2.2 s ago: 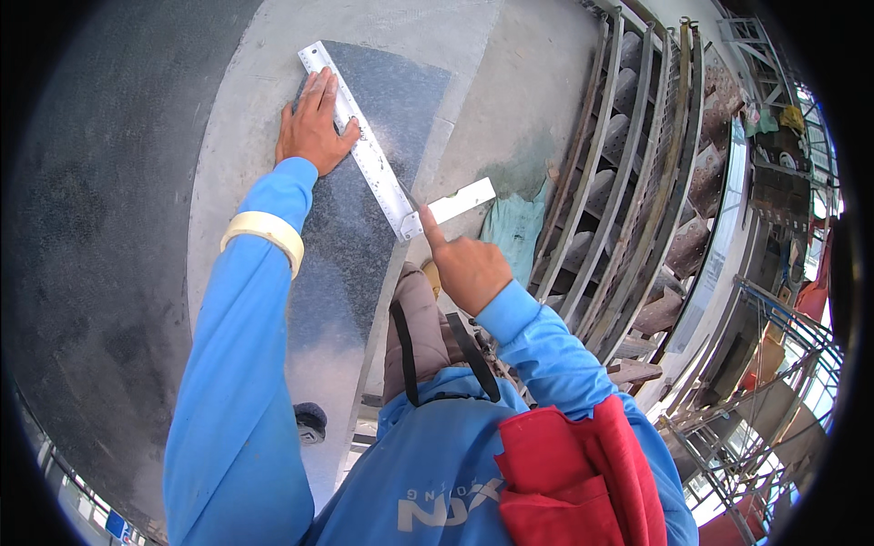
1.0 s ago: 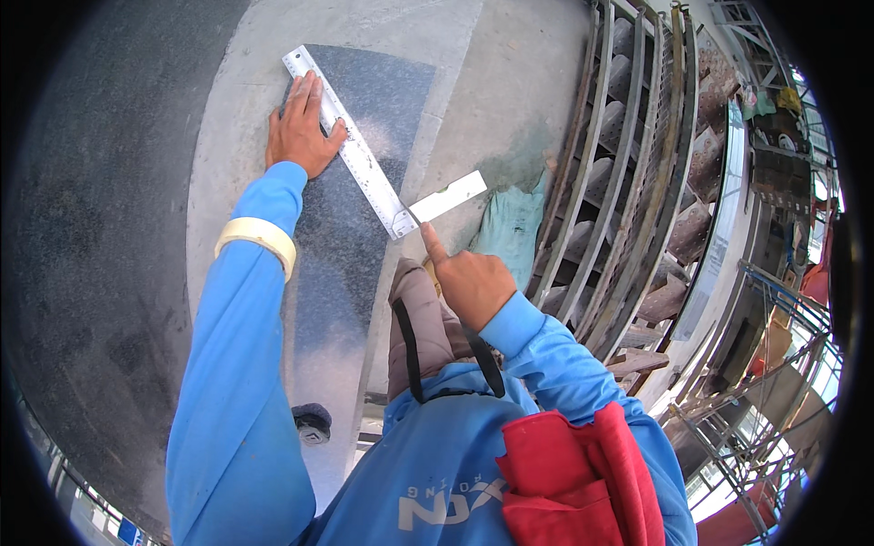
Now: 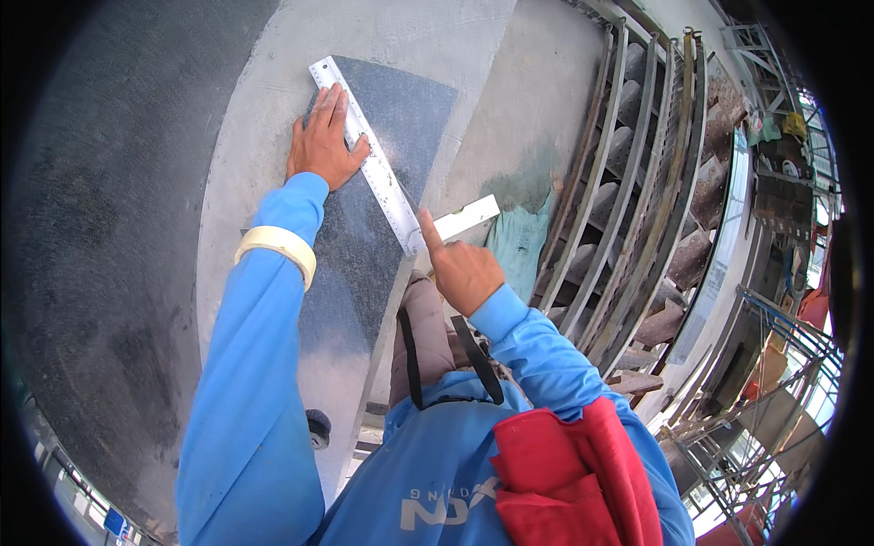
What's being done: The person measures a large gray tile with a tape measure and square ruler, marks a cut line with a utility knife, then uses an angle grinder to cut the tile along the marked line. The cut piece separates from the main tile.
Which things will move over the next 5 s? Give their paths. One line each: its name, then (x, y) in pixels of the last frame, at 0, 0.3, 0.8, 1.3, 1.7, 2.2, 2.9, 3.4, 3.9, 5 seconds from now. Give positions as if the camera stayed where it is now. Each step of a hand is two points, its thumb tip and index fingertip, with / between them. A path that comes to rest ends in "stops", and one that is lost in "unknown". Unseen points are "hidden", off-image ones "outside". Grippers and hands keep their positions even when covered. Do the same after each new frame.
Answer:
metal L-shaped square ruler: (381, 177) (388, 179) (390, 184) (374, 161) (302, 237) outside (443, 483) outside outside (424, 543)
slim metal utility knife: (415, 209) (357, 74) (459, 263) (533, 188) (486, 334) (663, 73) (543, 423) outside outside outside
left hand: (360, 136)/(344, 91) (367, 135)/(350, 85) (370, 144)/(352, 95) (353, 132)/(335, 80) (222, 358)/(194, 329) (407, 353)/(370, 343) (488, 489)/(450, 460) outside outside (433, 544)/(442, 536)
right hand: (446, 259)/(429, 209) (378, 122)/(373, 84) (499, 305)/(474, 248) (489, 214)/(549, 182) (466, 351)/(515, 304) (672, 61)/(653, 48) (547, 452)/(521, 394) outside outside outside

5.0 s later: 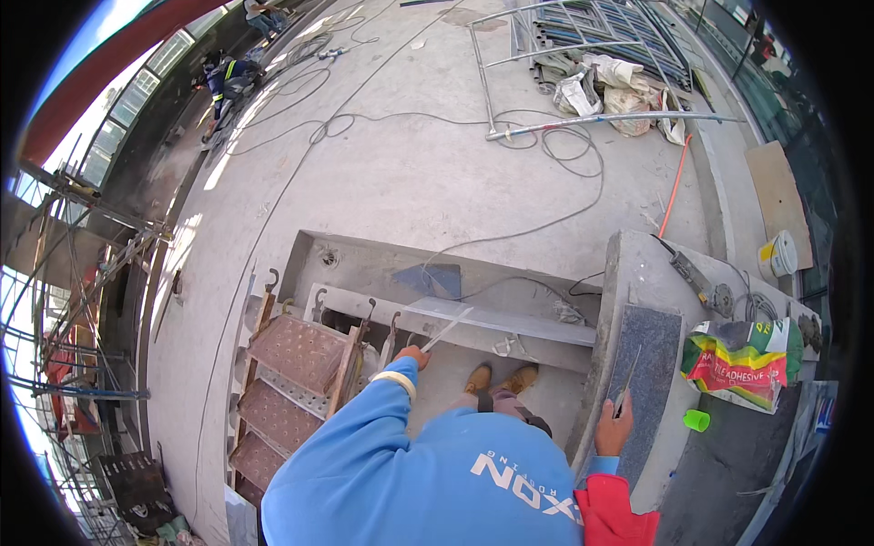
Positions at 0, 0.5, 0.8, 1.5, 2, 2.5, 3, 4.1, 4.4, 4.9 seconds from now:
metal L-shaped square ruler: (445, 330) (395, 303) (432, 284) (496, 134) (628, 132) (725, 168) (783, 193) (788, 244) stops
slim metal utility knife: (624, 390) (650, 308) (624, 238) (623, 75) (720, 100) (779, 149) (816, 176) (810, 228) (810, 234) (800, 225)
left hand: (434, 349)/(419, 352) (405, 345)/(393, 358) (444, 307)/(432, 321) (529, 86)/(520, 91) (667, 85)/(660, 87) (740, 117)/(740, 116) (786, 142)/(788, 143) (788, 163)/(784, 163) (791, 166)/(787, 166) (795, 173)/(791, 174)
right hand: (610, 404)/(627, 389) (640, 326)/(649, 307) (620, 255)/(622, 238) (621, 75)/(625, 76) (710, 91)/(719, 102) (773, 138)/(773, 146) (813, 170)/(812, 172) (809, 226)/(809, 230) (809, 231)/(809, 236) (801, 225)/(800, 227)

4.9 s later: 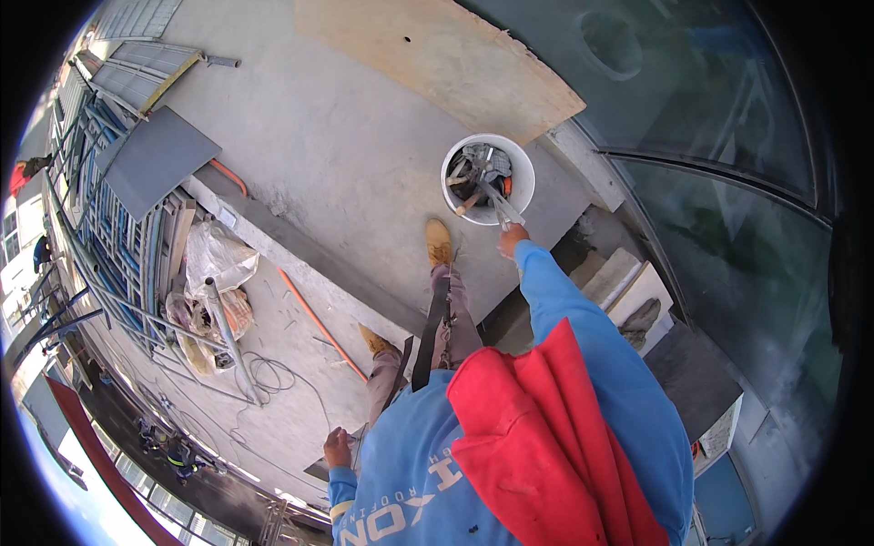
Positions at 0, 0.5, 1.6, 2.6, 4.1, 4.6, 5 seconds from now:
gray corded angle grinder: (384, 500) (384, 500) (384, 500) (384, 500) (345, 519) (319, 522) (323, 517)
left hand: (343, 430)/(341, 427) (337, 438)/(337, 435) (351, 516)/(355, 512) (307, 520)/(315, 515) outside outside outside
right hand: (501, 233)/(501, 230) (487, 222)/(501, 215) (250, 471)/(248, 461) (225, 488)/(225, 483) outside outside outside

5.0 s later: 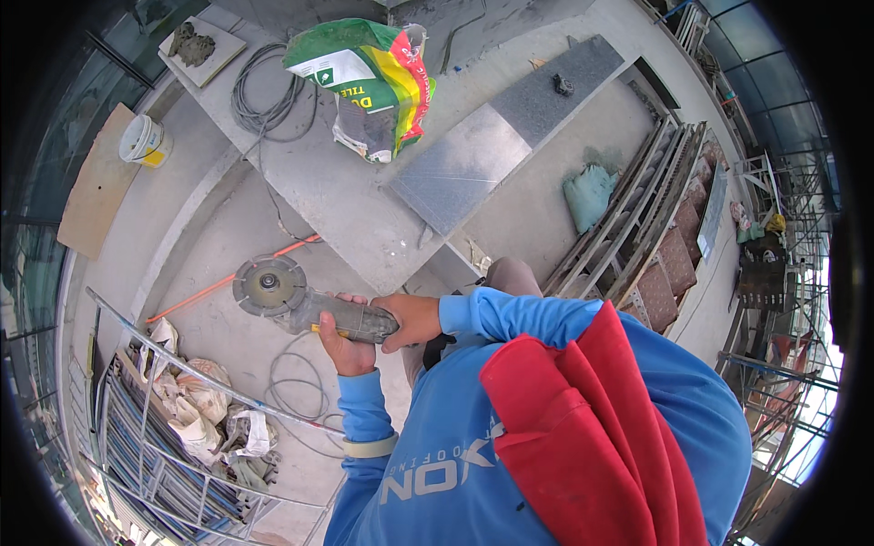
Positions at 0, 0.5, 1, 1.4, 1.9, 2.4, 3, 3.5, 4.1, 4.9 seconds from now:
gray corded angle grinder: (320, 313) (400, 292) (395, 261) (372, 261) (369, 258) (376, 257) (388, 254) (441, 232) (423, 215) (411, 213)
left hand: (312, 315)/(331, 293) (376, 296)/(383, 272) (469, 222)/(462, 222) (424, 245)/(422, 251) (427, 233)/(423, 245) (432, 238)/(424, 250) (450, 230)/(442, 245) (472, 206)/(470, 200) (459, 180)/(463, 180) (444, 183)/(451, 177)
right hand: (385, 349)/(372, 323) (452, 285)/(444, 277) (487, 243)/(470, 226) (442, 270)/(430, 250) (445, 258)/(433, 240) (451, 262)/(439, 243) (466, 254)/(453, 237) (526, 210)/(510, 211) (504, 194)/(485, 176) (494, 195)/(470, 171)

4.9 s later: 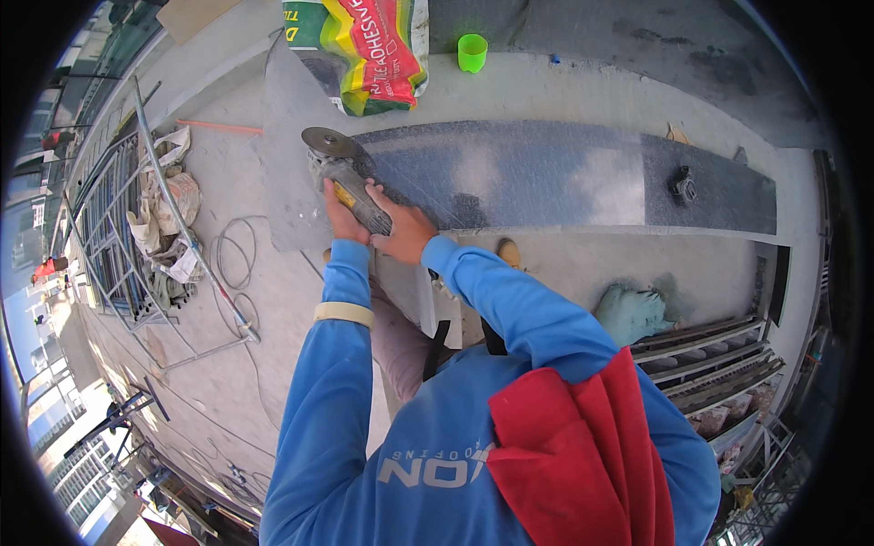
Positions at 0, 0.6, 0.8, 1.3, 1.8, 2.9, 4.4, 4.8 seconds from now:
gray corded angle grinder: (350, 187) (358, 182) (357, 172) (356, 166) (356, 164) (354, 164) (376, 180) (384, 186)
left hand: (326, 178)/(359, 175) (348, 176)/(360, 176) (345, 170)/(359, 169) (337, 166)/(358, 164) (338, 162)/(360, 162) (337, 162)/(360, 162) (365, 176)/(380, 177) (371, 182)/(384, 184)
right hand: (375, 240)/(373, 183) (390, 229)/(384, 176) (386, 218)/(382, 168) (383, 212)/(381, 163) (380, 207)/(379, 160) (379, 209)/(379, 161) (406, 231)/(403, 177) (415, 241)/(412, 186)

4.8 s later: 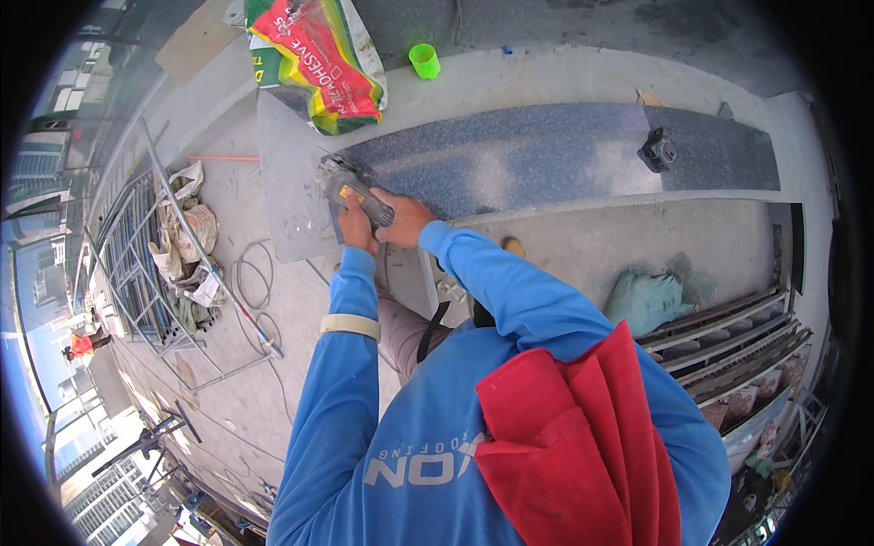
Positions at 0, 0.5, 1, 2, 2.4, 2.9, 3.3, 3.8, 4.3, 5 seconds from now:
gray corded angle grinder: (354, 192) (360, 198) (370, 206) (372, 204) (379, 210) (386, 214) (387, 216) (393, 223) (399, 227) (410, 236)
left hand: (343, 191)/(359, 191) (354, 195)/(366, 197) (364, 203)/(374, 202) (365, 202)/(376, 202) (374, 207)/(382, 208) (380, 214)/(388, 214) (383, 218)/(388, 217) (391, 222)/(393, 226) (396, 226)/(398, 229) (409, 236)/(410, 235)
right hand: (381, 236)/(377, 189) (389, 242)/(384, 193) (401, 250)/(395, 201) (404, 247)/(396, 199) (411, 256)/(405, 207) (418, 262)/(411, 212) (421, 265)/(413, 215) (426, 272)/(420, 220) (432, 278)/(425, 225) (443, 287)/(437, 234)

